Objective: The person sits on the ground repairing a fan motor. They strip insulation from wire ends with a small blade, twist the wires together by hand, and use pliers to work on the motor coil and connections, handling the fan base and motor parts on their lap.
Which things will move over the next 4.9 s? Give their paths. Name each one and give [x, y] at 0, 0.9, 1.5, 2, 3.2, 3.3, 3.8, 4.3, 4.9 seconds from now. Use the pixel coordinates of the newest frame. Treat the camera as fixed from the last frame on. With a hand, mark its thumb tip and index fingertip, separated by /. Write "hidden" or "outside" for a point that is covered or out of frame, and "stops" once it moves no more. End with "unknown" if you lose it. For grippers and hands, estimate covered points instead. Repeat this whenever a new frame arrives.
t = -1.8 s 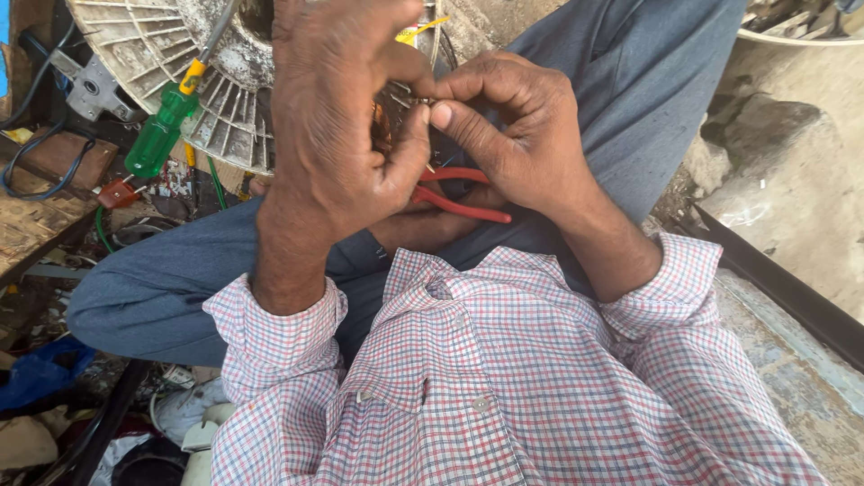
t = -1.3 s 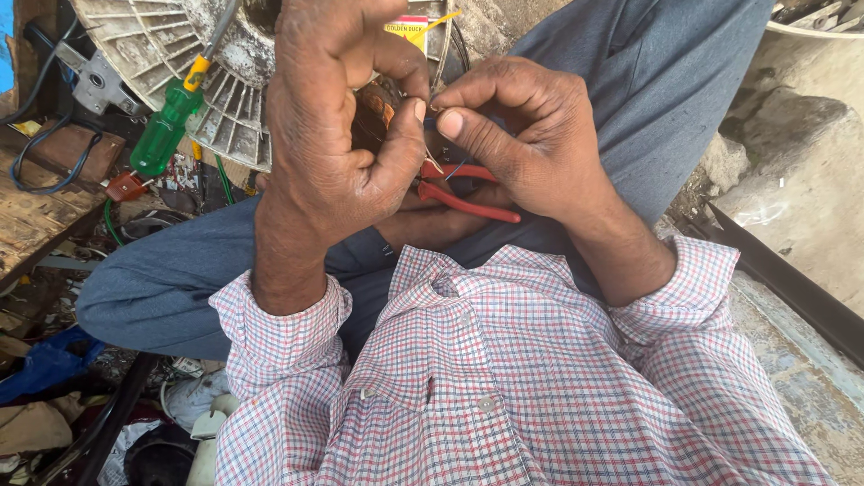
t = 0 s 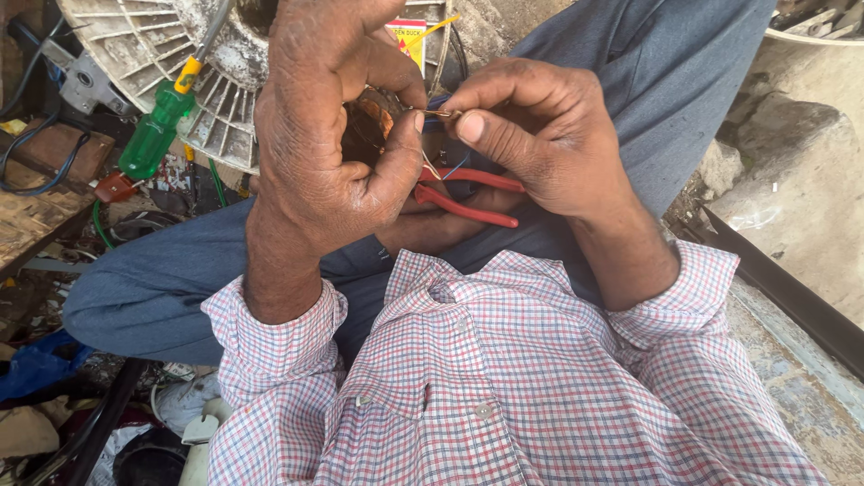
thin blue wire with bare copper end: [440, 115] [439, 114] [443, 113] [446, 111] [494, 201] [494, 200] [494, 200] [491, 104] [475, 90]
left hand: [411, 107]/[372, 12] [405, 101]/[372, 8] [425, 117]/[450, 40] [434, 103]/[436, 45] [452, 119]/[467, 98] [457, 114]/[470, 94] [464, 111]/[472, 93] [468, 107]/[477, 93] [476, 95]/[482, 89]
right hand: [465, 126]/[457, 119] [474, 119]/[470, 118] [457, 130]/[454, 116] [452, 118]/[451, 108] [487, 113]/[489, 108] [488, 110]/[489, 105] [489, 112]/[489, 105] [498, 109]/[499, 103] [498, 103]/[499, 97]

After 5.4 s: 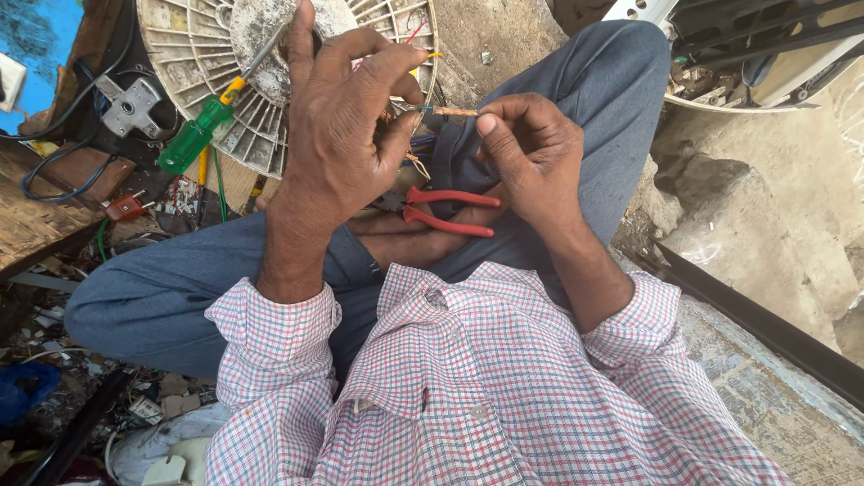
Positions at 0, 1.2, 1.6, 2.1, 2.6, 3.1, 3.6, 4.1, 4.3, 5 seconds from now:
thin blue wire with bare copper end: [445, 112] [474, 123] [480, 110] [455, 110] [427, 120] [439, 138] [447, 139] [436, 132] [439, 127] [443, 132]
left hand: [409, 114]/[416, 58] [422, 98]/[425, 70] [414, 101]/[419, 49] [422, 106]/[428, 46] [394, 131]/[371, 42] [429, 140]/[431, 82] [425, 127]/[427, 68] [424, 127]/[423, 66] [429, 129]/[427, 66] [435, 138]/[422, 59]
right hand: [485, 121]/[487, 120] [511, 136]/[508, 141] [519, 169]/[515, 159] [461, 148]/[462, 116] [448, 123]/[442, 117] [458, 146]/[453, 141] [464, 144]/[461, 144] [447, 146]/[450, 138] [452, 138]/[456, 132] [460, 136]/[455, 130]

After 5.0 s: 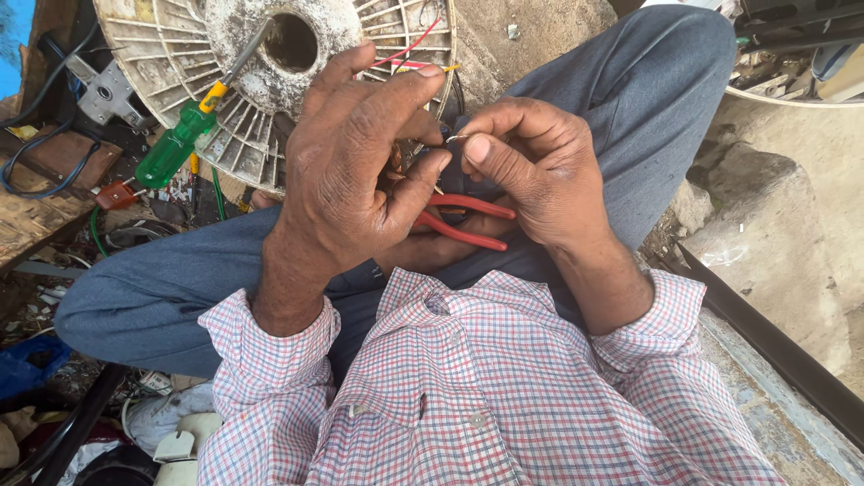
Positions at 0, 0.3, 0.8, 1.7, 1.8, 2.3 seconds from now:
left hand: [446, 152]/[433, 76] [445, 149]/[427, 73] [460, 142]/[453, 66] [435, 134]/[437, 74] stops
right hand: [475, 143]/[470, 135] [472, 148]/[469, 142] [465, 157]/[464, 146] [483, 129]/[478, 121] [488, 123]/[479, 114] [470, 134]/[475, 124]

